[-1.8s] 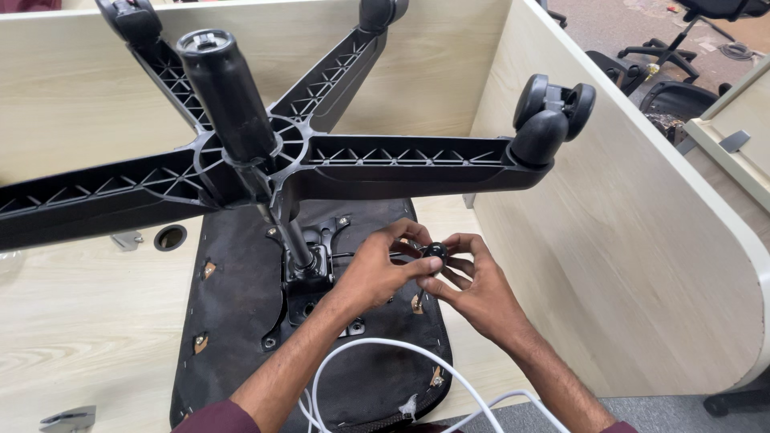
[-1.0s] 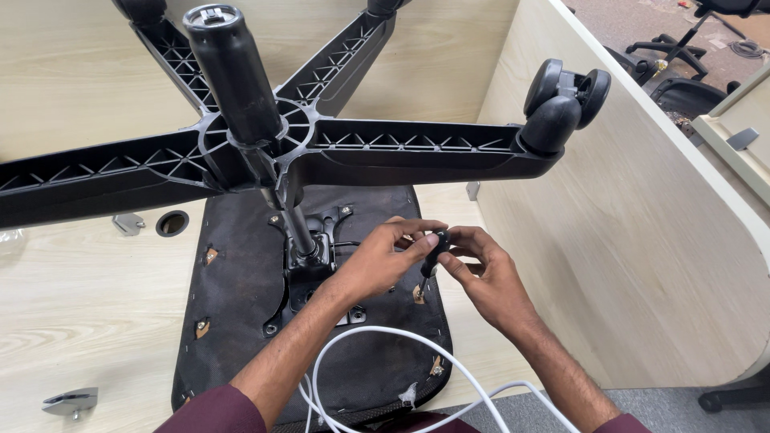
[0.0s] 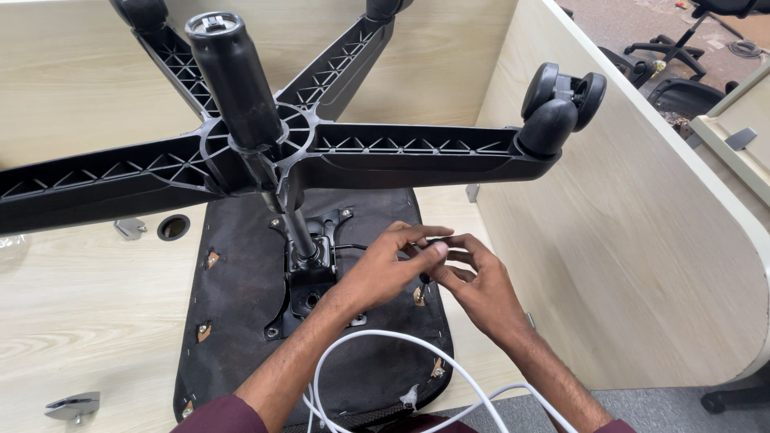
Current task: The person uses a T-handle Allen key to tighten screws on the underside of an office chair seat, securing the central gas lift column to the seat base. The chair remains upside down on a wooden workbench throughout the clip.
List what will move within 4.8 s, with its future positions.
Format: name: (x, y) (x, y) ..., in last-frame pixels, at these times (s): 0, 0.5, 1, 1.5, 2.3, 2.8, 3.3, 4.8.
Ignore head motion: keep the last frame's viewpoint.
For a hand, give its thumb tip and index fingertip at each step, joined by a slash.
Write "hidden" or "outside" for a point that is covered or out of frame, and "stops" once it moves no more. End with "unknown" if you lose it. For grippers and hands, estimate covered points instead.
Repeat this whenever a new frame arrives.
left hand: (443, 252)/(442, 236) (437, 240)/(433, 229) (447, 262)/(438, 236) (444, 257)/(426, 241) (434, 244)/(429, 233) (432, 248)/(433, 234) (435, 247)/(436, 233) (456, 259)/(433, 244)

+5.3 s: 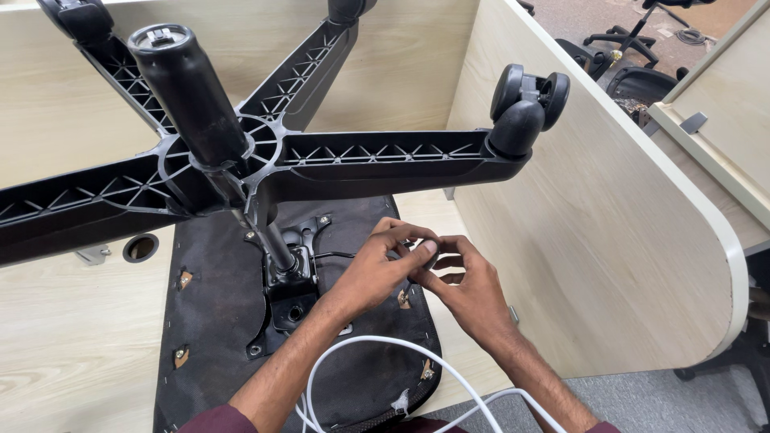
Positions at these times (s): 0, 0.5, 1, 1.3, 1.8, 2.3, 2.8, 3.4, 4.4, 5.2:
black-handled screwdriver: (423, 260) (423, 256) (412, 263) (408, 260) (379, 264) (371, 263) (404, 254) (447, 297) (442, 313) (443, 316)
left hand: (431, 248)/(428, 242) (436, 254)/(421, 237) (427, 262)/(427, 251) (416, 264)/(413, 248) (387, 265)/(387, 247) (374, 262)/(375, 241) (335, 274)/(340, 262) (337, 348)/(336, 336) (357, 395)/(323, 350) (388, 348)/(389, 335)
right hand: (417, 272)/(436, 253) (422, 270)/(432, 249) (410, 277)/(423, 261) (404, 275)/(415, 253) (391, 272)/(400, 249) (375, 277)/(383, 252) (407, 256)/(427, 244) (449, 275)/(456, 283) (423, 309)/(433, 317) (430, 325)/(441, 314)

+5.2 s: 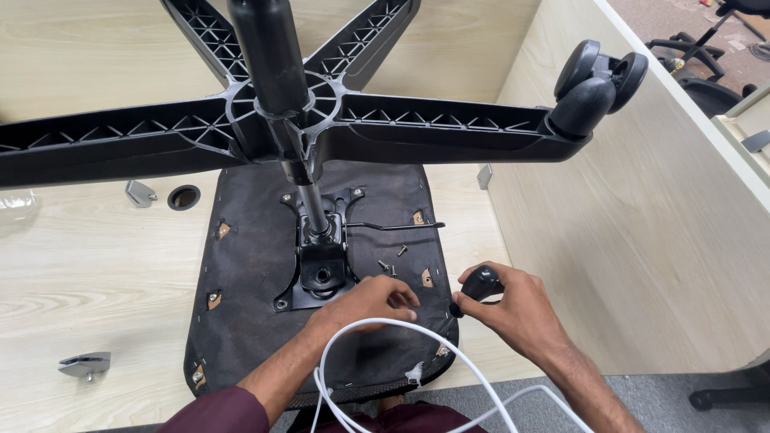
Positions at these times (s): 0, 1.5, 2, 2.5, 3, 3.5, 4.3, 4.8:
black-handled screwdriver: (472, 292) (476, 325) (478, 327) (477, 321) (466, 318) (473, 317) stops
left hand: (412, 318)/(413, 307) (422, 339)/(437, 318) (484, 335)/(495, 305) (481, 332)/(487, 307) (469, 321)/(481, 300) (479, 321)/(484, 298) (476, 335)/(486, 311) (478, 329)/(482, 302)
right hand: (457, 300)/(469, 291) (471, 348)/(466, 330) (472, 350)/(481, 329) (462, 348)/(484, 318) (459, 340)/(465, 316) (472, 328)/(475, 306) (468, 349)/(461, 308) (477, 339)/(476, 318)

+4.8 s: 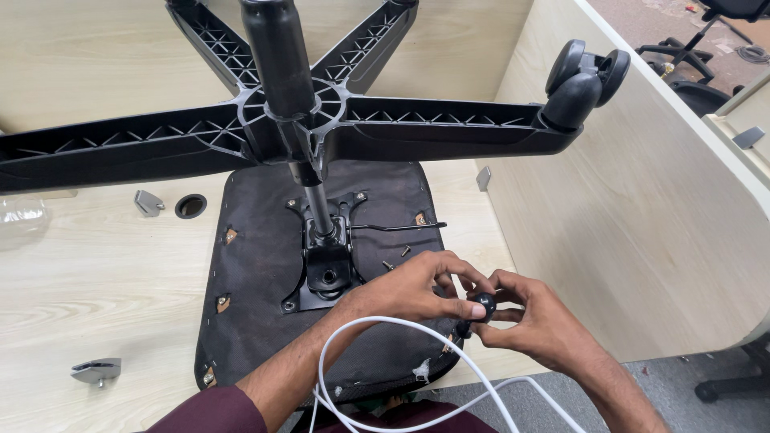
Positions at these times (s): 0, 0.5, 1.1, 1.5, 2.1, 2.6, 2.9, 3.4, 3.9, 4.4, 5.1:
left hand: (481, 317)/(484, 293) (473, 306)/(476, 287) (482, 326)/(483, 299) (485, 315)/(493, 300) (487, 318)/(494, 305) (486, 329)/(494, 306) (490, 329)/(501, 307) (490, 329)/(496, 306) (484, 323)/(486, 299) (489, 319)/(493, 299) (488, 310)/(492, 293)
right hand: (481, 329)/(479, 309) (462, 320)/(472, 296) (461, 331)/(476, 306) (480, 337)/(469, 310) (484, 336)/(475, 314) (472, 343)/(477, 311) (478, 339)/(478, 320) (471, 333)/(479, 313) (476, 324)/(482, 299) stops

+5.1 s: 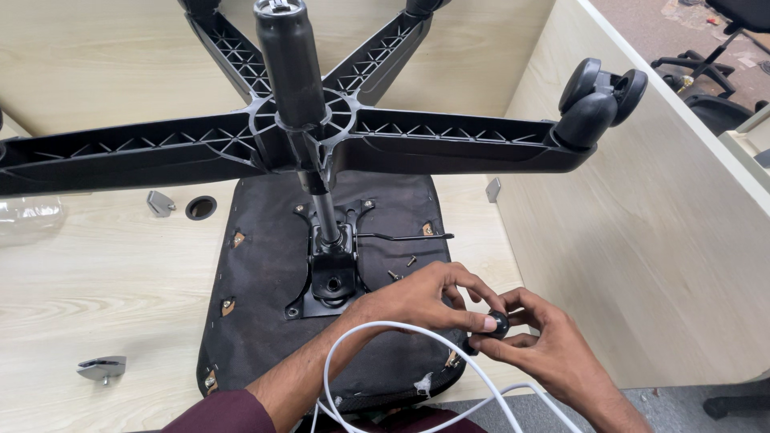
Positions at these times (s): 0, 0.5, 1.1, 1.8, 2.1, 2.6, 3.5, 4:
left hand: (492, 328)/(497, 310) (494, 322)/(499, 303) (488, 326)/(489, 305) (497, 334)/(504, 326) (495, 346)/(497, 322) (494, 329)/(496, 304) (492, 324)/(502, 309) (495, 330)/(499, 314)
right hand: (478, 336)/(492, 314) (476, 336)/(494, 307) (478, 330)/(496, 315) (476, 348)/(487, 326) (473, 347)/(496, 331) (476, 332)/(494, 313) (487, 343)/(496, 301) (482, 339)/(495, 301)

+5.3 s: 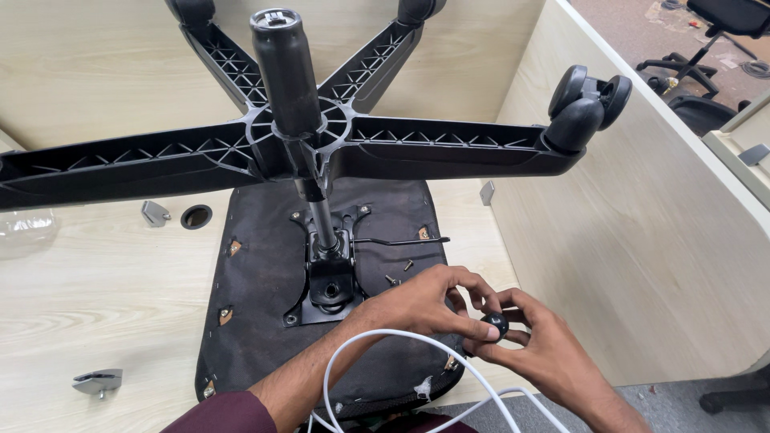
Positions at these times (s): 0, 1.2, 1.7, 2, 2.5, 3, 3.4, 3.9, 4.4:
left hand: (492, 335)/(492, 313) (493, 330)/(489, 306) (493, 327)/(491, 304) (496, 325)/(503, 302) (500, 326)/(504, 309) (502, 348)/(489, 319) (495, 339)/(504, 319) (500, 335)/(507, 321) (505, 344)/(512, 322)
right hand: (474, 340)/(487, 308) (482, 331)/(492, 308) (480, 333)/(494, 311) (487, 333)/(501, 291) (484, 331)/(499, 305) (480, 348)/(489, 313) (481, 350)/(487, 310) (480, 349)/(494, 326) (482, 353)/(498, 331)

